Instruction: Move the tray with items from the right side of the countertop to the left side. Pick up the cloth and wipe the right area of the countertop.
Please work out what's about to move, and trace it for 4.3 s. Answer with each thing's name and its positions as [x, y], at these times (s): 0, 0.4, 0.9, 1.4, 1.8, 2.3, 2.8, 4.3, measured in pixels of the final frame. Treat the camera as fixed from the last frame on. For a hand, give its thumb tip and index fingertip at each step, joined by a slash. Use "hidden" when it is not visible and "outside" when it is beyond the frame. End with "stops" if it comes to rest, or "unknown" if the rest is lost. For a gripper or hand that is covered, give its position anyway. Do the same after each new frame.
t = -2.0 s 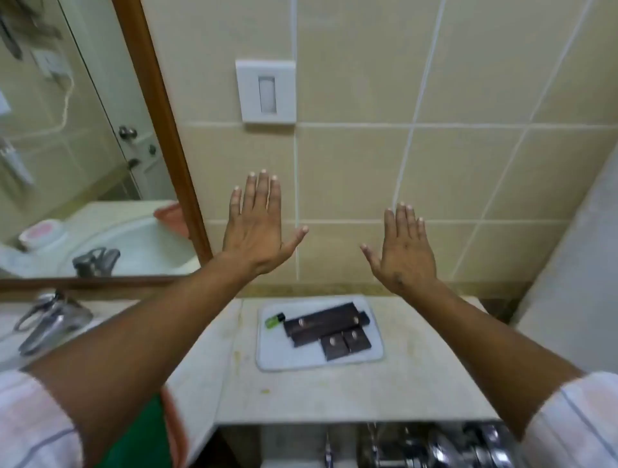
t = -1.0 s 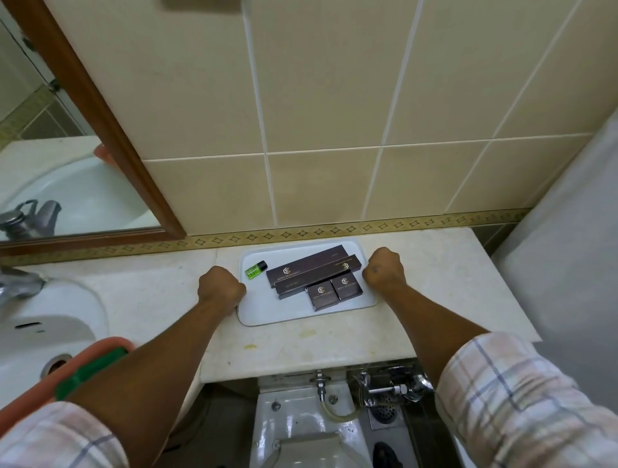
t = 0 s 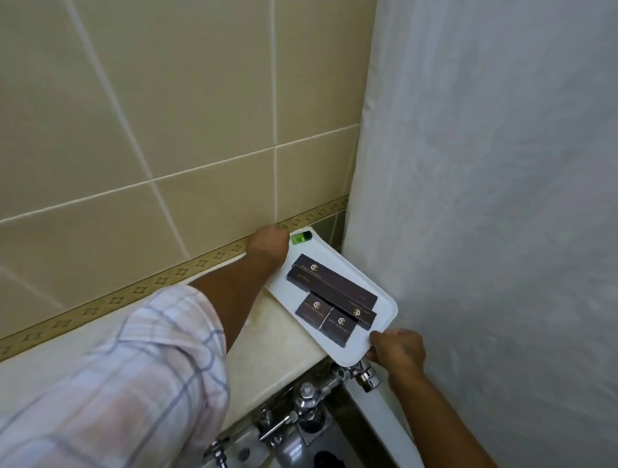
white tray with toiletries: [328, 295] [331, 287] [130, 372] stops
green cloth: outside outside outside outside outside outside outside [137, 359]
left hand: [274, 240]/[277, 240] [282, 237]/[284, 238] [245, 278]/[232, 249] outside outside outside outside outside
right hand: [369, 339]/[374, 342] [355, 339]/[361, 339] [316, 281]/[349, 266] outside outside outside outside [107, 353]/[114, 320]

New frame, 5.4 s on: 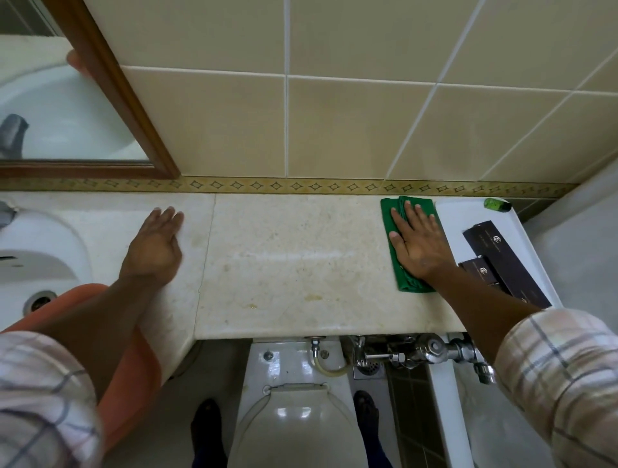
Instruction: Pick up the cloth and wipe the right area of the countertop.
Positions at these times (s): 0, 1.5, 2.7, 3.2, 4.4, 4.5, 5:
green cloth: [412, 243] [245, 258] [379, 277] [360, 286] [217, 242] [214, 242] [214, 227]
left hand: [173, 234]/[176, 212] [179, 227]/[175, 212] [179, 229]/[175, 214] [182, 230]/[176, 213] [178, 228]/[177, 208] [176, 228]/[175, 208] [311, 194]/[309, 184]
right hand: [394, 230]/[398, 208] [208, 244]/[222, 217] [354, 262]/[367, 237] [340, 272]/[344, 244] [181, 231]/[190, 204] [178, 230]/[187, 203] [499, 284]/[519, 276]

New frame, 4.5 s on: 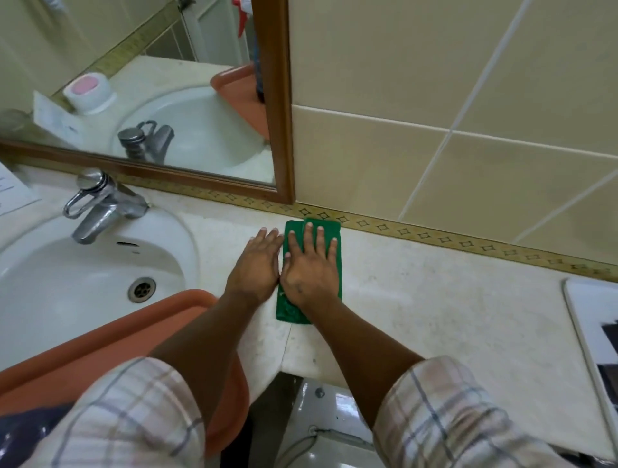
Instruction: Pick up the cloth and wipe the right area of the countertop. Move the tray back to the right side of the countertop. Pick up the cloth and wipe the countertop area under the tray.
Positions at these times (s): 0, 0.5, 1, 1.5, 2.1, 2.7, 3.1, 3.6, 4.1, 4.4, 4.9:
white tray with toiletries: [597, 347] [597, 347] outside outside [467, 313] [455, 298] stops
green cloth: [309, 270] [312, 255] [312, 255] [312, 255] [312, 255] [312, 255] [310, 270] [369, 306] outside outside [598, 343]
left hand: [281, 251]/[282, 230] [433, 248]/[429, 236] [591, 282]/[585, 281] [541, 296]/[543, 300] [374, 316]/[369, 315] [355, 280]/[350, 280] [326, 233]/[292, 224] [363, 254]/[356, 246] [609, 303]/[611, 294] [612, 327]/[612, 310] [521, 414]/[552, 405]
right hand: [285, 254]/[295, 228] outside outside outside [561, 329]/[567, 333] [539, 296]/[545, 300] [316, 303]/[326, 323] [402, 352]/[405, 364] outside outside [557, 310]/[563, 286]

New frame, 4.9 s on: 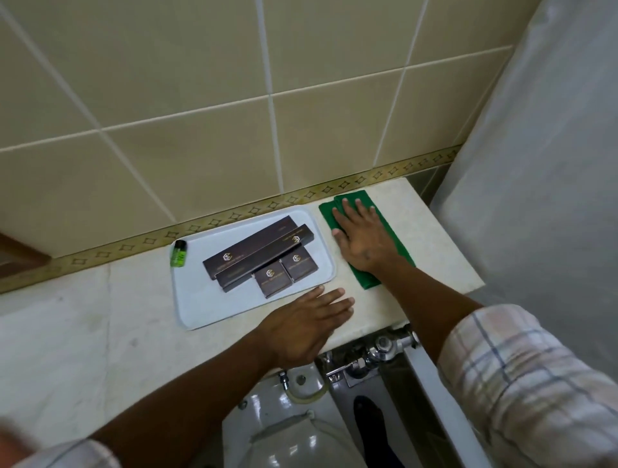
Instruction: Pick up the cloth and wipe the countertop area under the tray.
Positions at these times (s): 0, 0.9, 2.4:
green cloth: [365, 238] [420, 272] [427, 275]
right hand: [334, 228]/[336, 206] [394, 265]/[395, 238] [406, 256]/[407, 233]

